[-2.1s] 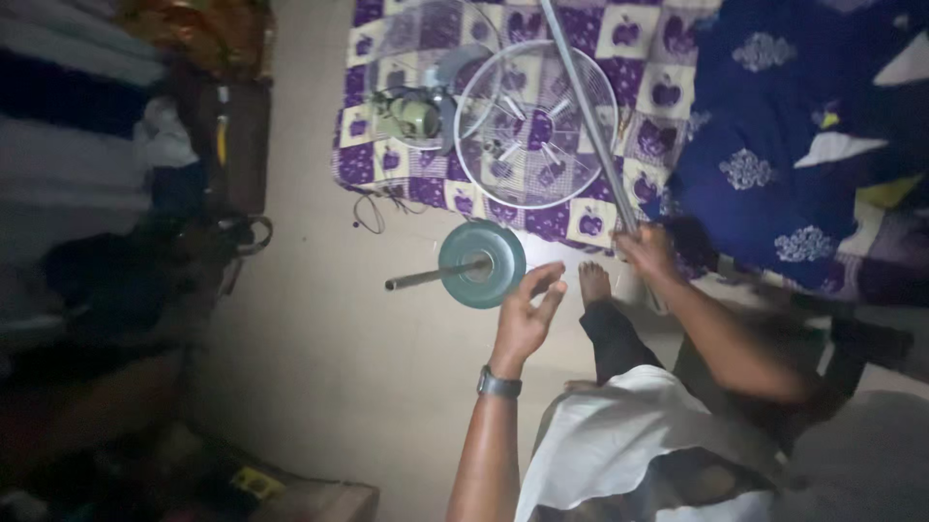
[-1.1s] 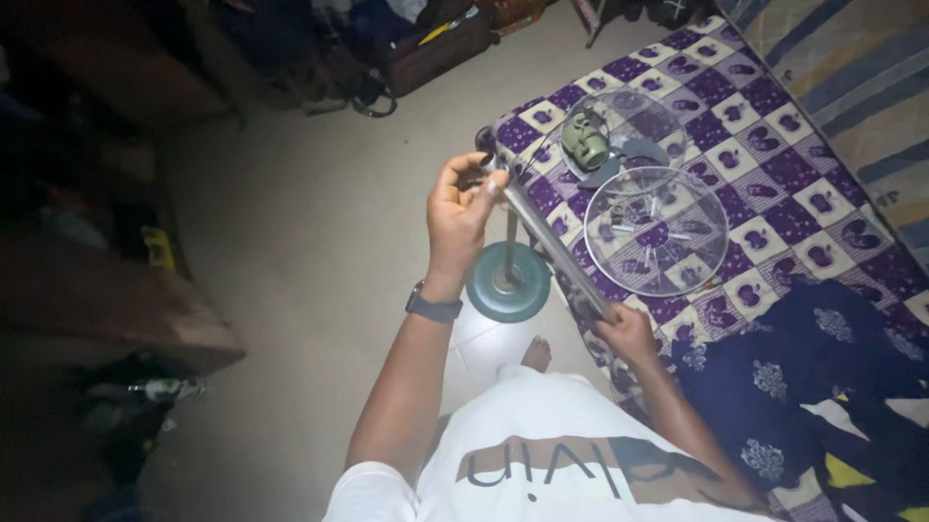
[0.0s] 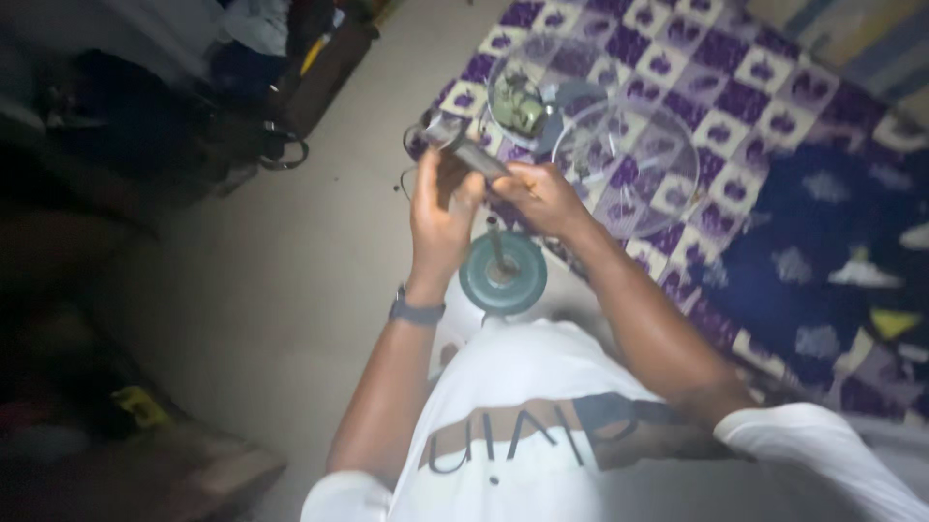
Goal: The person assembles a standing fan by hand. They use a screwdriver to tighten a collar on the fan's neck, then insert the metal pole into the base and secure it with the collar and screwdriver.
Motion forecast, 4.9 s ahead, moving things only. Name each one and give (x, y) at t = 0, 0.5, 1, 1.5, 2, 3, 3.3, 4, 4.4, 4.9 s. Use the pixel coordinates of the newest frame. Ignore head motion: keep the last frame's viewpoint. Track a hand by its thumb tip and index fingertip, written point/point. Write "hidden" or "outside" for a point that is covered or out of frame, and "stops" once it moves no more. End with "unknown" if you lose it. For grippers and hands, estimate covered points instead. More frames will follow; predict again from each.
chrome metal fan pole: (482, 161) (433, 205) (439, 196) (470, 185) (461, 173) (467, 200) (468, 201) (437, 178) (509, 160) (548, 142)
left hand: (476, 175)/(459, 143) (221, 115)/(270, 126) (256, 133)/(296, 107) (332, 114)/(356, 79) (371, 112)/(389, 86) (310, 122)/(340, 93) (329, 116)/(350, 97) (433, 156)/(441, 136) (491, 113)/(496, 123) (518, 126)/(516, 136)
right hand: (493, 185)/(492, 189) (551, 261)/(561, 246) (565, 272)/(585, 265) (577, 276)/(586, 272) (559, 271)/(575, 275) (577, 291)/(584, 287) (574, 291)/(589, 292) (556, 248)/(559, 233) (584, 215)/(585, 203) (579, 183)/(591, 165)

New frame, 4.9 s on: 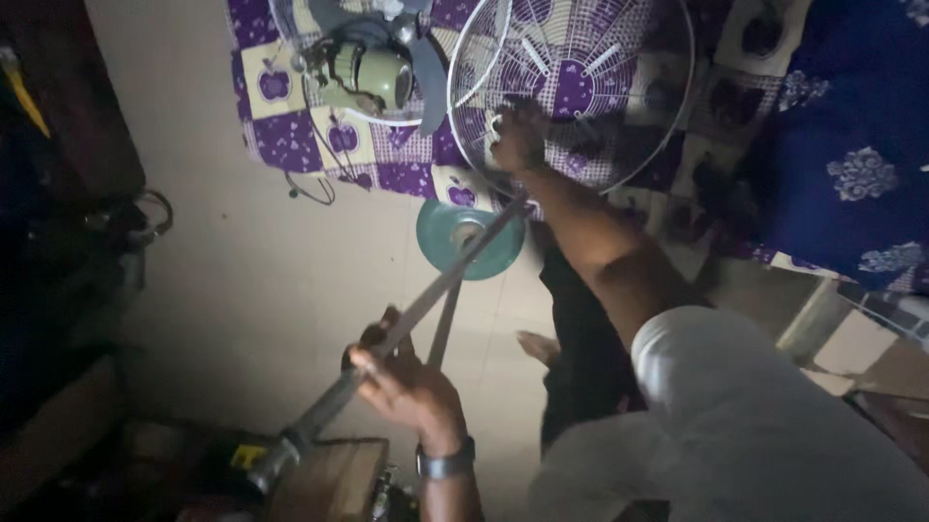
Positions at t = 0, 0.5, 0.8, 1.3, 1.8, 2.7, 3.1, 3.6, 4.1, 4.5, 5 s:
chrome metal fan pole: (418, 309) (428, 327) (463, 405) (460, 506) (444, 487) (325, 438) (288, 461) outside outside outside outside
pale green collar with knob: (499, 128) (504, 116) (566, 144) (728, 365) outside (534, 300) (582, 511) outside outside outside outside
left hand: (359, 363)/(369, 338) (350, 408)/(375, 376) outside/(351, 511) outside outside outside outside outside outside outside outside
right hand: (498, 144)/(499, 110) (512, 99)/(498, 105) (603, 128)/(562, 131) (820, 400)/(706, 370) outside (585, 382)/(523, 292) outside outside outside outside outside

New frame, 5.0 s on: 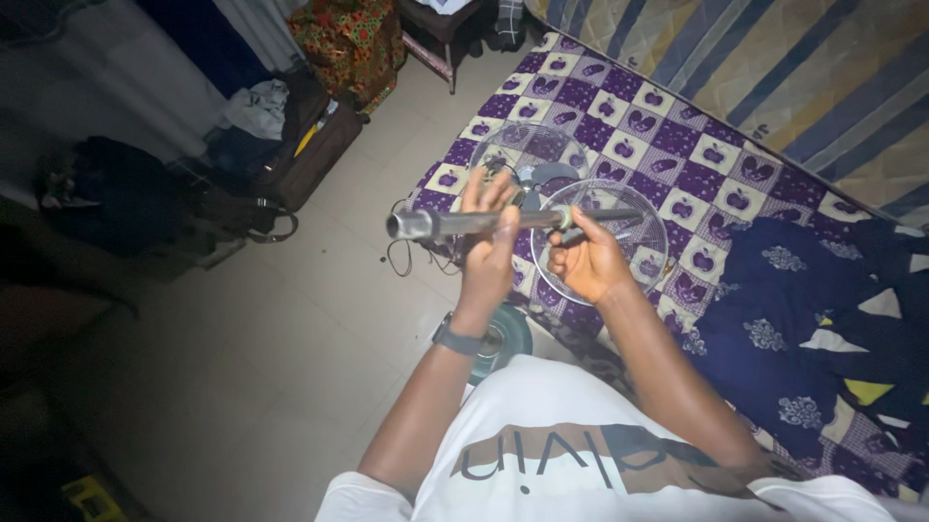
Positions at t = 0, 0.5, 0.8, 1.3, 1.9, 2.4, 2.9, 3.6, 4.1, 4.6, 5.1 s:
chrome metal fan pole: (520, 220) (550, 214) (539, 241) (544, 232) (552, 263) (572, 250) (557, 247) (548, 263) (553, 267) stops
pale green collar with knob: (560, 219) (588, 210) (552, 240) (547, 247) (554, 192) (575, 189) (550, 177) (566, 195) (573, 200) stops
left hand: (508, 214)/(481, 169) (488, 230)/(487, 206) (554, 239)/(547, 209) (551, 240)/(551, 202) (553, 206)/(565, 193) (579, 192)/(570, 162) (555, 177)/(559, 151) (580, 201)/(571, 166) (575, 210)/(558, 174) (580, 212)/(562, 176) (575, 212)/(561, 168)
right hand: (578, 207)/(563, 219) (599, 199)/(587, 211) (563, 216)/(551, 242) (565, 218)/(541, 255) (605, 202)/(568, 234) (553, 257)/(551, 249) (613, 204)/(621, 159) (588, 214)/(594, 171) (595, 225)/(603, 173) (606, 215)/(618, 164) (596, 222)/(609, 174)

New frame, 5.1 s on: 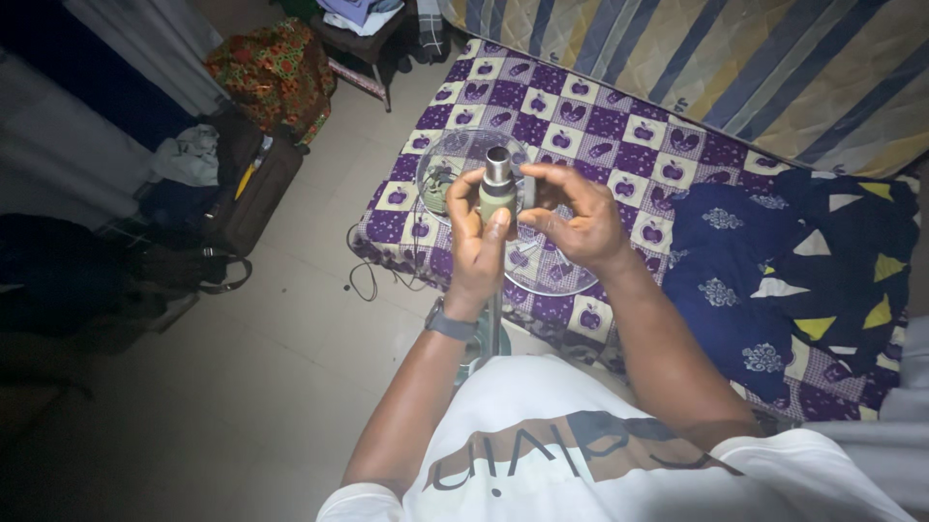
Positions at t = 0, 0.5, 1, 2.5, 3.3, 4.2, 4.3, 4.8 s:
pale green collar with knob: (498, 202) (498, 200) (493, 202) (490, 212) (482, 215) (476, 202) stops
left hand: (501, 213)/(482, 173) (504, 214)/(480, 169) (498, 211)/(479, 169) (481, 203)/(480, 176) (479, 207)/(479, 185) (475, 199)/(469, 174) (475, 200)/(467, 175) (468, 194)/(470, 176)
right hand: (521, 219)/(526, 172) (520, 217)/(524, 173) (510, 219)/(519, 172) (498, 242)/(513, 185) (491, 244)/(501, 199) (494, 225)/(497, 184) (492, 217)/(502, 194) (488, 225)/(498, 183)

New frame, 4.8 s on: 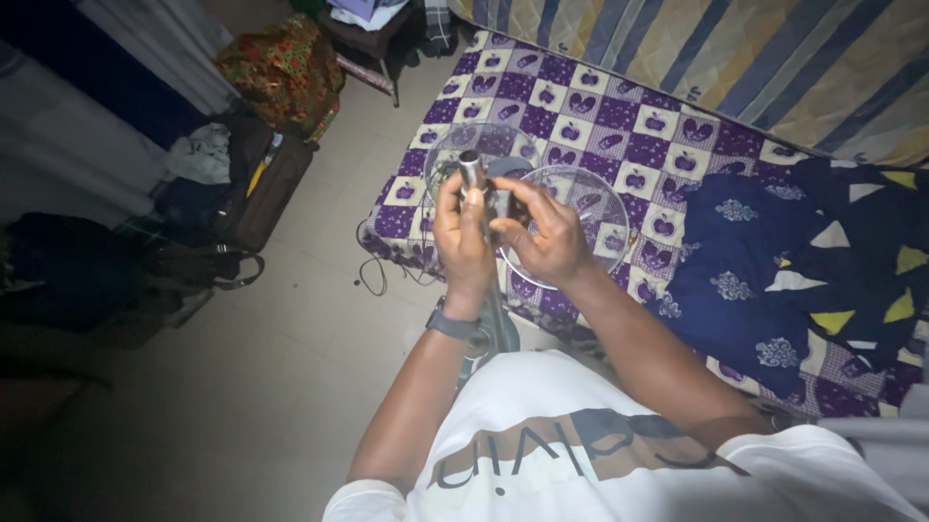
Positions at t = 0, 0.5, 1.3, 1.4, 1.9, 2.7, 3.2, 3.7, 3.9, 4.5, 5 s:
chrome metal fan pole: (489, 261) (487, 251) (515, 233) (515, 230) (495, 233) (517, 246) (519, 237) (516, 238) (516, 240) (552, 234) (580, 255)
pale green collar with knob: (480, 200) (488, 193) (527, 192) (525, 193) (501, 188) (535, 198) (534, 194) (529, 195) (531, 198) (560, 217) (576, 225)
left hand: (473, 193)/(475, 174) (480, 193)/(485, 168) (542, 188)/(530, 179) (540, 190)/(526, 179) (506, 178)/(505, 177) (538, 194)/(543, 198) (544, 190)/(531, 189) (543, 197)/(529, 193) (545, 197)/(530, 196) (580, 221)/(563, 200) (602, 227)/(576, 203)
right hand: (492, 224)/(503, 181) (507, 208)/(511, 176) (569, 172)/(554, 179) (567, 166)/(545, 179) (520, 176)/(533, 181) (555, 190)/(573, 183) (560, 178)/(568, 192) (560, 179)/(558, 198) (561, 192)/(560, 186) (608, 208)/(581, 202) (710, 260)/(668, 271)

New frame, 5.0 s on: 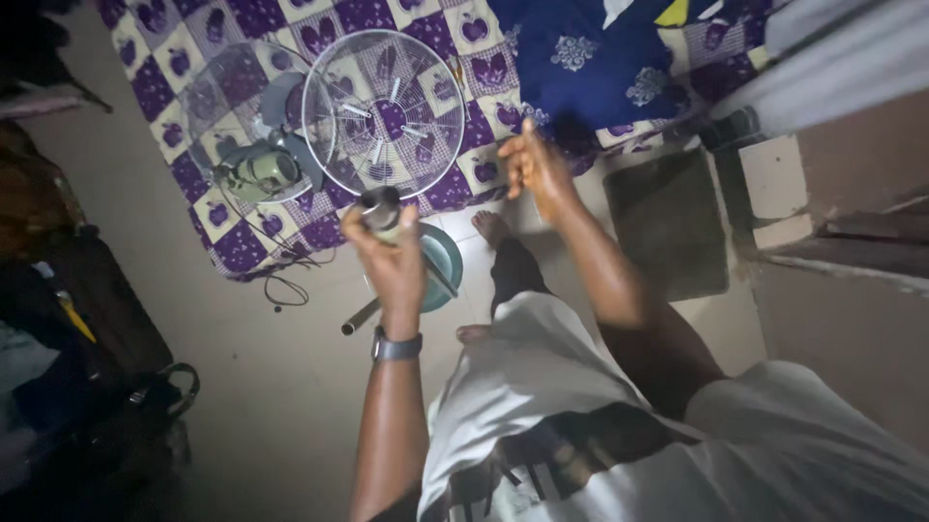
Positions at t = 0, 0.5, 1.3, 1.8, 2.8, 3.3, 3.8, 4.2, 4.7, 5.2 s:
chrome metal fan pole: (418, 254) (453, 162) (432, 170) (371, 302) outside outside outside outside outside outside
pale green collar with knob: (388, 228) (439, 135) (431, 165) (332, 287) outside outside outside outside outside outside
yellow-handled screwdriver: (459, 75) (459, 75) (483, 77) (392, 146) (250, 518) outside (254, 518) (255, 516) outside outside
left hand: (411, 210)/(365, 201) (453, 119)/(439, 120) (449, 154)/(420, 155) (359, 295)/(298, 270) outside outside outside outside outside outside
right hand: (530, 119)/(504, 150) (467, 91)/(473, 91) (483, 35)/(490, 36) (407, 136)/(396, 146) outside outside outside outside outside outside

